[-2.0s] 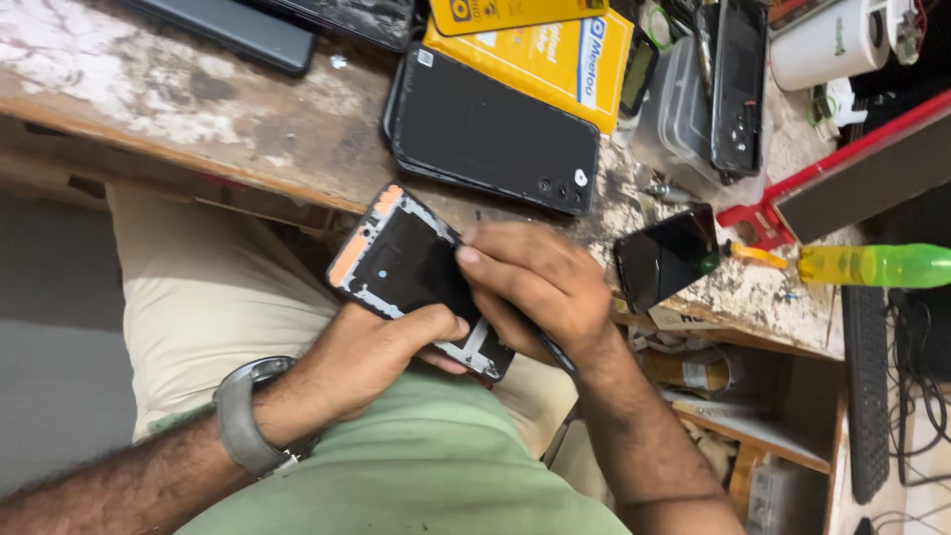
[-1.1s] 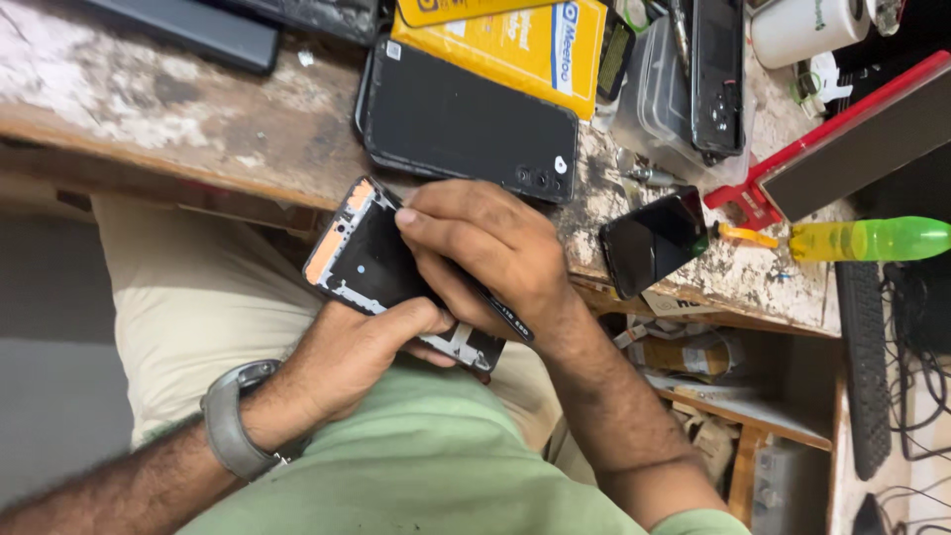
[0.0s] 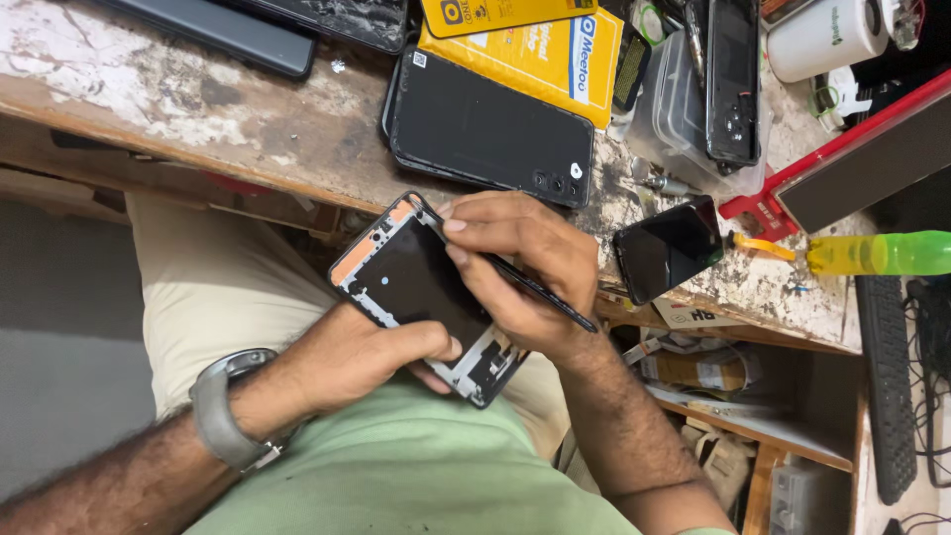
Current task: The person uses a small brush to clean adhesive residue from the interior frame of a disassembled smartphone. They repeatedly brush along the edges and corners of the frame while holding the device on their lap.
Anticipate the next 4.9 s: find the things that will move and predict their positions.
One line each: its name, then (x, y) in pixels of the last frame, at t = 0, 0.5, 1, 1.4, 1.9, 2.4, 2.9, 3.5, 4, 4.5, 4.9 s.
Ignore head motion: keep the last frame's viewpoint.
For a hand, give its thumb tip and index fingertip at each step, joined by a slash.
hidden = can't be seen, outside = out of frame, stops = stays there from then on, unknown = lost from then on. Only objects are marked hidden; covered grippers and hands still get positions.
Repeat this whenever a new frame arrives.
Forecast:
disassembled smartphone frame: (428, 300) (429, 320) (362, 291) (367, 281) (353, 220) (332, 198) (359, 255) (415, 328) (415, 326) (423, 334) (422, 333)
black tweezers: (513, 273) (526, 278) (528, 288) (518, 343) (719, 356) (801, 221) (848, 266) (545, 326) (548, 290) (514, 281) (512, 279)
left hand: (446, 341)/(461, 325) (432, 364)/(454, 343) (386, 346)/(441, 282) (380, 340)/(430, 260) (366, 247)/(408, 174) (357, 237)/(394, 157) (384, 314)/(407, 211) (413, 298)/(467, 295) (312, 212)/(477, 273) (353, 213)/(478, 280) (359, 211)/(480, 282)
right hand: (458, 245)/(460, 230) (475, 263)/(482, 246) (486, 261)/(509, 247) (471, 323)/(476, 286) (728, 303)/(736, 285) (792, 185)/(805, 191) (901, 325)/(856, 245) (507, 310)/(515, 284) (497, 265)/(518, 254) (458, 258)/(472, 247) (456, 255)/(468, 247)

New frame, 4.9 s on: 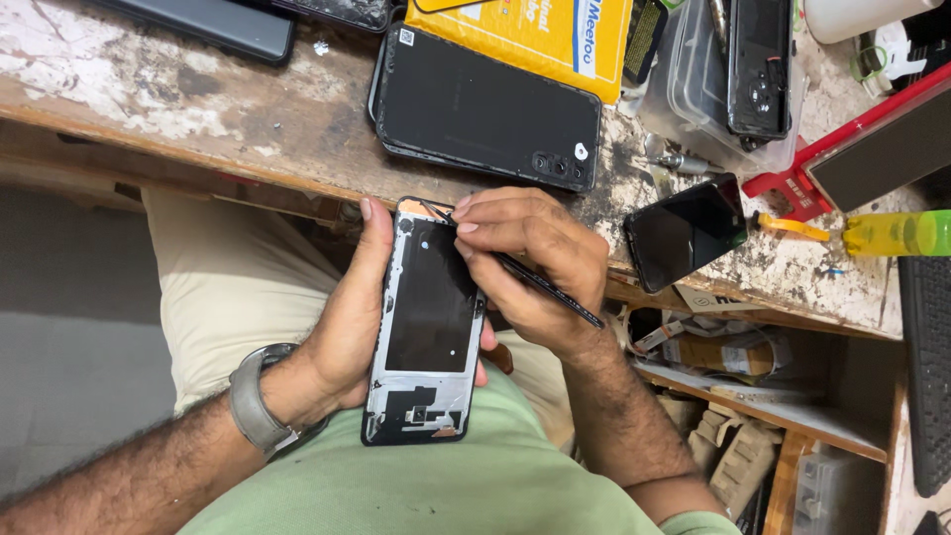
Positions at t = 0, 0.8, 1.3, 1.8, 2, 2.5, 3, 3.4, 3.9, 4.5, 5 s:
disassembled smartphone frame: (425, 322) (428, 323) (419, 320) (430, 325) (429, 321) (438, 318) (437, 307) (431, 309) (425, 316) stops
black tweezers: (516, 267) (507, 266) (509, 247) (555, 243) (559, 269) (592, 258) (599, 247) (590, 245) (587, 245) (607, 227) (591, 234)
left hand: (358, 200)/(485, 270) (358, 203)/(487, 264) (352, 197)/(479, 270) (375, 194)/(498, 275) (382, 186)/(508, 266) (392, 165)/(523, 262) (400, 148)/(525, 257) (414, 146)/(525, 240) (422, 147)/(512, 302) (429, 150)/(516, 301) (432, 158)/(511, 297)
right hand: (458, 244)/(469, 236) (458, 244)/(465, 232) (455, 234)/(459, 224) (483, 231)/(496, 223) (478, 257)/(492, 249) (503, 236)/(517, 231) (507, 231)/(523, 225) (503, 235)/(516, 226) (508, 241)/(518, 233) (513, 239)/(528, 228) (508, 245)/(521, 237)

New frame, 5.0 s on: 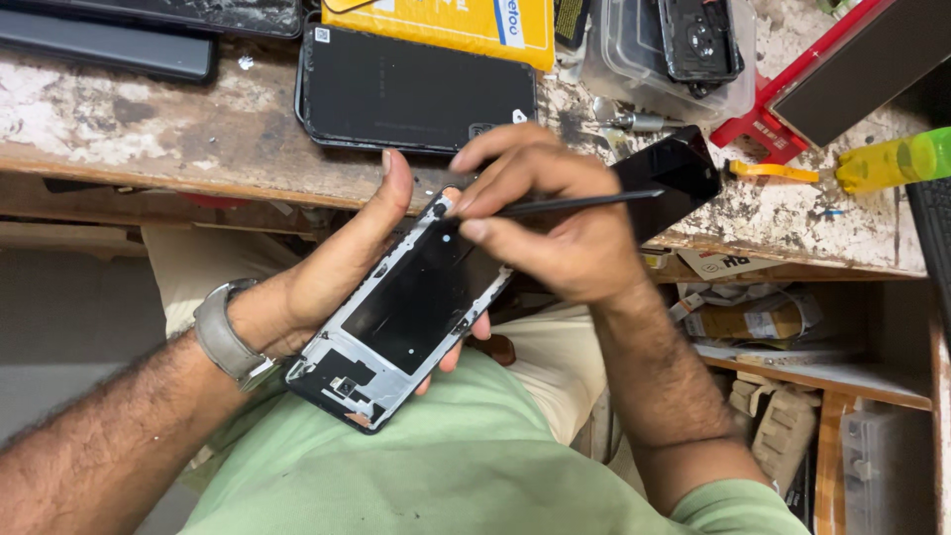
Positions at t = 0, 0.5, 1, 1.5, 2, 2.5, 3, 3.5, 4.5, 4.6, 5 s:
black tweezers: (550, 205) (549, 202) (553, 195) (575, 169) (582, 179) (576, 212) (564, 207) (563, 208) (602, 202) (613, 191) (525, 188)
left hand: (384, 155)/(486, 281) (387, 149)/(487, 283) (393, 155)/(485, 281) (381, 156)/(498, 262) (385, 151)/(502, 261) (388, 152)/(491, 293) (391, 153)/(488, 288) (392, 148)/(500, 248) (367, 141)/(491, 278) (366, 139)/(503, 258) (386, 146)/(476, 283)
right hand: (471, 228)/(481, 218) (479, 216)/(487, 203) (477, 205)/(502, 195) (480, 191)/(507, 189) (478, 203)/(508, 202) (474, 235)/(501, 232) (484, 213)/(513, 213) (473, 213)/(506, 206) (502, 206)/(532, 193) (543, 170)/(568, 155) (471, 209)/(462, 191)

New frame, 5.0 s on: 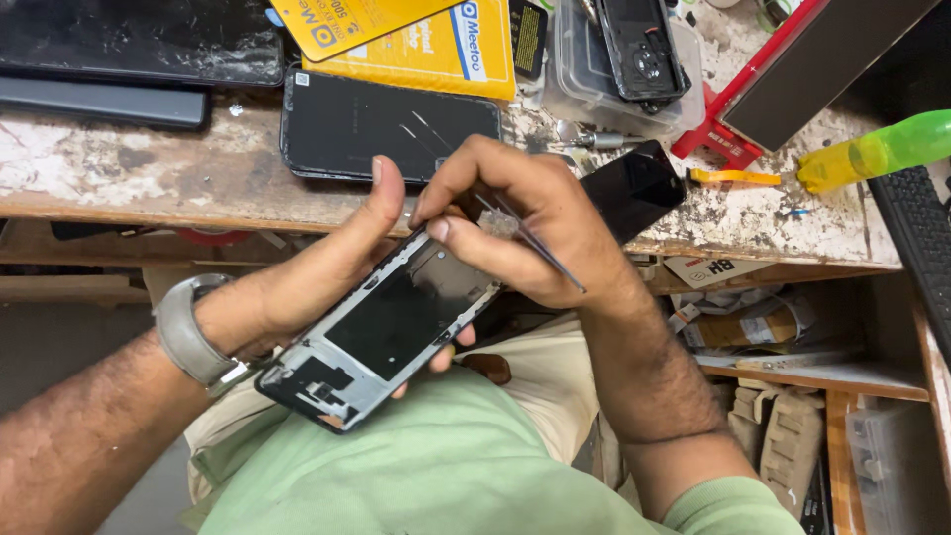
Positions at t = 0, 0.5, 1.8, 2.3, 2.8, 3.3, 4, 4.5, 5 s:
disassembled smartphone frame: (380, 327) (336, 201) (313, 216) (298, 226) (363, 278) (298, 252) (283, 233) stops
black tweezers: (498, 204) (543, 209) (522, 258) (580, 294) (530, 258) (544, 255) (500, 309) (483, 313) (469, 298)
left hand: (369, 174)/(464, 299) (325, 285)/(375, 246) (374, 260)/(365, 219) (353, 264)/(350, 234) (400, 331)/(424, 269) (346, 282)/(350, 237) (349, 260)/(341, 248) (348, 263)/(339, 245) (356, 264)/(350, 248)
right hand: (450, 226)/(440, 210) (484, 184)/(509, 171) (449, 230)/(485, 223) (546, 256)/(500, 231) (540, 229)/(496, 247) (512, 248)/(523, 225) (457, 292)/(467, 274) (431, 283)/(441, 270) (423, 271)/(429, 256)

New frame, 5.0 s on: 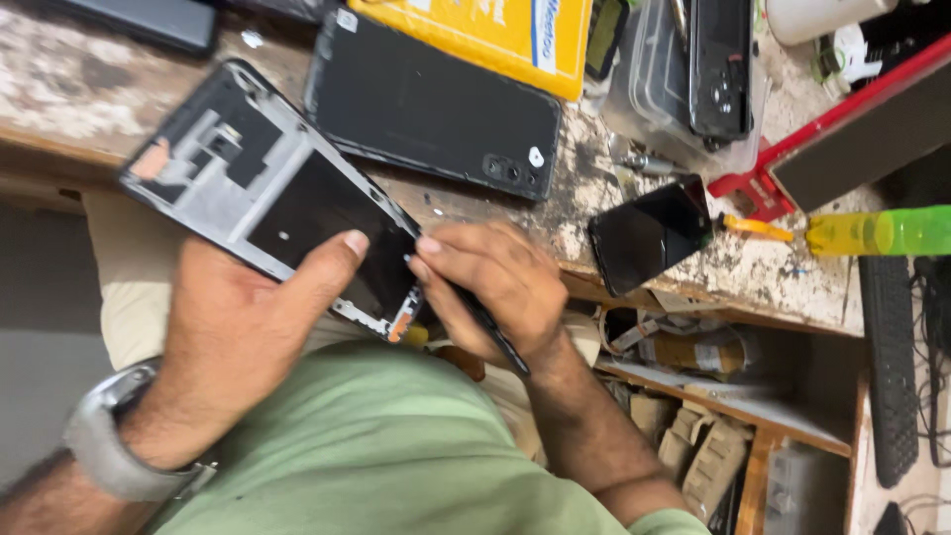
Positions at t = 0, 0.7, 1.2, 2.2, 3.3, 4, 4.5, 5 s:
disassembled smartphone frame: (276, 201) (296, 208) (317, 208) (302, 209) (315, 210) (319, 208) (325, 207) (325, 200)
black tweezers: (473, 306) (464, 287) (494, 304) (444, 268) (472, 283) (467, 282) (478, 295) (485, 303)
left hand: (355, 248)/(350, 226) (363, 249)/(361, 228) (368, 248)/(366, 236) (361, 250)/(365, 225) (369, 247)/(370, 229) (374, 244)/(374, 226) (374, 241)/(378, 226) (368, 235)/(368, 219)
right hand: (425, 265)/(440, 255) (416, 242)/(433, 233) (438, 256)/(449, 246) (389, 216)/(401, 207) (412, 233)/(419, 223) (405, 229)/(413, 217) (414, 235)/(421, 224) (429, 251)/(441, 242)

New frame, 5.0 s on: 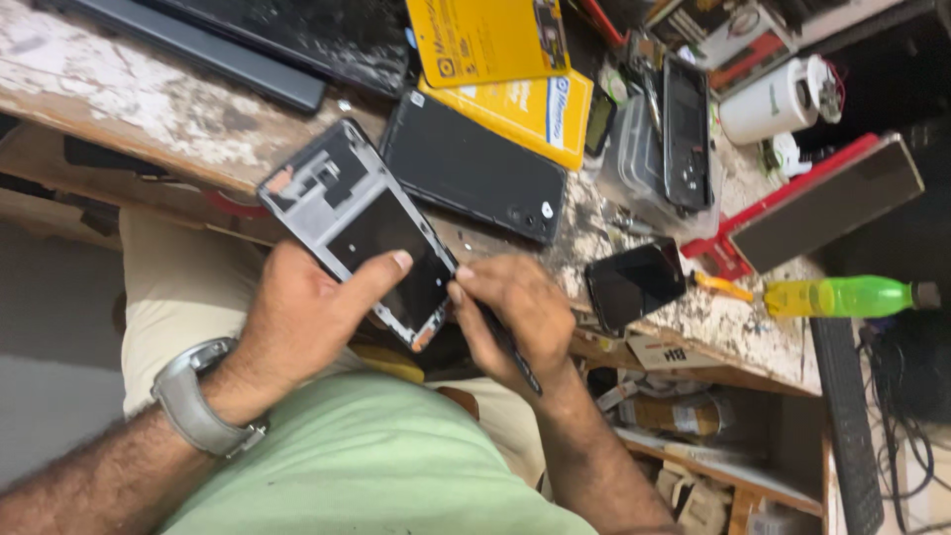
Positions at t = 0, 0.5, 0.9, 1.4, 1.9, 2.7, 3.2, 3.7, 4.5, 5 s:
disassembled smartphone frame: (360, 235) (377, 268) (382, 281) (386, 278) (390, 274) (382, 271) (380, 272) (390, 303) (393, 304) (380, 324)
black tweezers: (498, 330) (521, 262) (514, 264) (525, 267) (466, 274) (502, 265) (584, 301) (504, 258) (519, 252) (549, 293)
left hand: (394, 267)/(394, 254) (411, 315)/(424, 275) (418, 327)/(428, 290) (419, 325)/(429, 292) (421, 322)/(428, 298) (418, 316)/(421, 287) (414, 314)/(420, 294) (411, 334)/(422, 292) (414, 342)/(421, 321) (390, 339)/(410, 312)
right hand: (450, 283)/(464, 274) (464, 259)/(486, 241) (456, 272)/(484, 251) (463, 261)/(492, 252) (450, 290)/(455, 267) (451, 263)/(478, 251) (518, 248)/(569, 265) (446, 257)/(482, 244) (454, 222)/(494, 211) (531, 263)/(502, 236)

